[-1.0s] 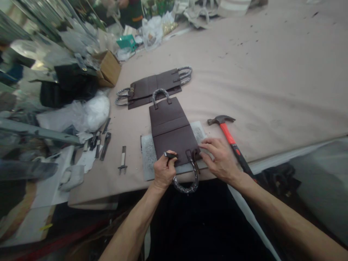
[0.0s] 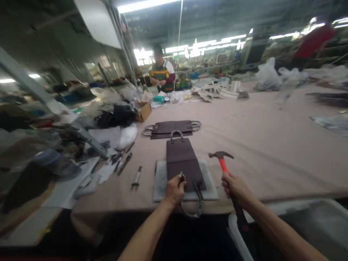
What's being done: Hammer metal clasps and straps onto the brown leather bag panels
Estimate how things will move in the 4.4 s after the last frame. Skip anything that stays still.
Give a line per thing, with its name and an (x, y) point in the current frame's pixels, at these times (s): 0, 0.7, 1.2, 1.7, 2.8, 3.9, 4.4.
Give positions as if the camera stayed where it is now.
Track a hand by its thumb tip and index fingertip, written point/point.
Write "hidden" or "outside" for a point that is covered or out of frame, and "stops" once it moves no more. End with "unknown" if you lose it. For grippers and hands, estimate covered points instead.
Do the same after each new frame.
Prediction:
red and black claw hammer: (218, 173) (205, 179) (215, 173) (221, 169) (226, 176) stops
flat dark steel chisel punch: (182, 177) (184, 182) (187, 180) (185, 180) (177, 185) (182, 183) (182, 180)

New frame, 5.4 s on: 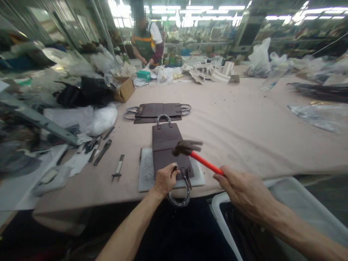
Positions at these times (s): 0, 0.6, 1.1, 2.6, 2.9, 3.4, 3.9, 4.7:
red and black claw hammer: (209, 165) (205, 170) (210, 155) (211, 159) stops
flat dark steel chisel punch: (176, 168) (176, 168) (176, 165) (130, 163) stops
thin round hole punch: (140, 156) (140, 156) (140, 156) (140, 156) (137, 151) (137, 149) (170, 161) (173, 165)
left hand: (176, 169)/(178, 167) (176, 169)/(177, 168) (176, 170)/(178, 166) (135, 152)/(133, 154) (140, 154)/(137, 156) (139, 150)/(139, 152) (172, 162)/(171, 163) (172, 166)/(174, 167)
right hand: (217, 175)/(223, 183) (213, 176)/(221, 183) (203, 164)/(204, 157) (179, 172)/(179, 163) (179, 173)/(178, 163) (178, 175)/(178, 164) (179, 176)/(178, 164) (188, 168)/(188, 160)

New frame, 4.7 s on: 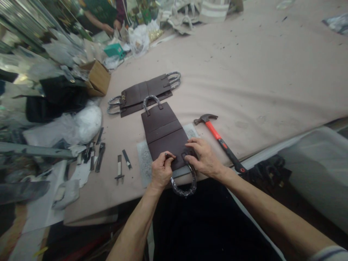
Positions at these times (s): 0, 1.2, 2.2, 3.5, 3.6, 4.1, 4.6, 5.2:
red and black claw hammer: (216, 135) (191, 163) (219, 139) stops
thin round hole punch: (170, 157) (173, 156) (172, 157) (125, 149) stops
left hand: (170, 157)/(173, 157) (172, 158)/(175, 157) (175, 159)/(177, 158) (152, 168)/(154, 163) (152, 170)/(154, 165) (141, 171)/(143, 166) (146, 173)/(147, 169) (157, 178)/(162, 168)
right hand: (189, 155)/(187, 145) (200, 166)/(211, 173) (194, 153)/(193, 142) (194, 169)/(191, 163) (196, 169)/(191, 163) (192, 164)/(184, 158) (190, 160)/(184, 154) (186, 158)/(184, 157)

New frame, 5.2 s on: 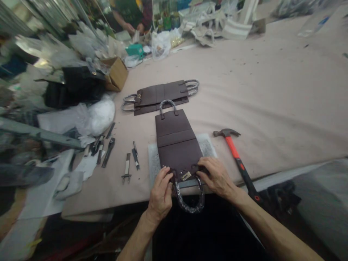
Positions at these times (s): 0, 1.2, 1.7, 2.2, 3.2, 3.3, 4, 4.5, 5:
brown leather bag panel with handles: (177, 141) (172, 156) (154, 197) outside hidden hidden hidden hidden hidden
brown leather bag panel with handles: (162, 93) (162, 93) (162, 93) (162, 93) (162, 93) (162, 93) (162, 93) (162, 93) (170, 92)
left hand: (168, 185)/(174, 176) (168, 202)/(165, 194) outside/(135, 239) outside unknown

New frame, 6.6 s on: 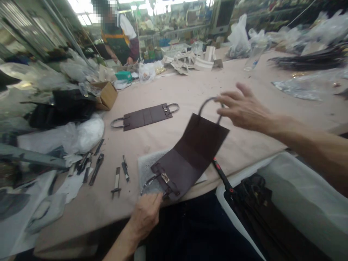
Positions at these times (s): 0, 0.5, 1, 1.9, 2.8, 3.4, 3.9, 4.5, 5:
brown leather bag panel with handles: (186, 159) (167, 144) stops
two-pronged metal punch: (117, 182) (117, 182) (117, 182) (118, 177) (148, 169) (147, 175) (149, 178) (149, 182) (151, 185)
left hand: (157, 200)/(163, 193) (188, 195)/(194, 183) (199, 200)/(201, 190) (120, 181)/(114, 184) (155, 167)/(153, 165) (157, 170)/(154, 169) (158, 172)/(156, 170) stops
right hand: (227, 128)/(244, 131) (178, 166)/(173, 160) (186, 170)/(179, 164) (175, 172)/(169, 167) (175, 182)/(164, 177) (177, 184)/(163, 177) (176, 183)/(163, 177) (176, 164)/(171, 164) (166, 164)/(170, 163)

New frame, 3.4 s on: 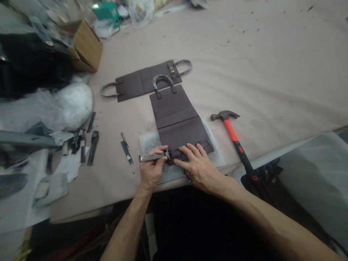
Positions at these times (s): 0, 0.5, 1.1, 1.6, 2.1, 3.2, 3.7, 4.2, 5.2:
red and black claw hammer: (234, 136) (234, 136) (234, 136) (234, 136) (234, 136) (234, 136) (234, 136) (233, 135) (210, 154)
two-pronged metal punch: (154, 157) (156, 159) (157, 163) (160, 166) (159, 166) (159, 154) (162, 151) (169, 149) (173, 150)
left hand: (166, 156)/(162, 154) (168, 157)/(165, 156) (167, 158)/(166, 156) (167, 160)/(166, 158) (166, 160)/(166, 158) (170, 153)/(171, 153) (171, 153)/(172, 152) (172, 154)/(175, 151) (174, 154)/(176, 151)
right hand: (190, 170)/(174, 161) (189, 169)/(173, 161) (190, 147)/(183, 147) (176, 146)/(181, 145) (172, 146)/(175, 145) (193, 138)/(190, 134) (237, 142)/(237, 136) (232, 141)/(231, 136) (217, 163)/(223, 166)

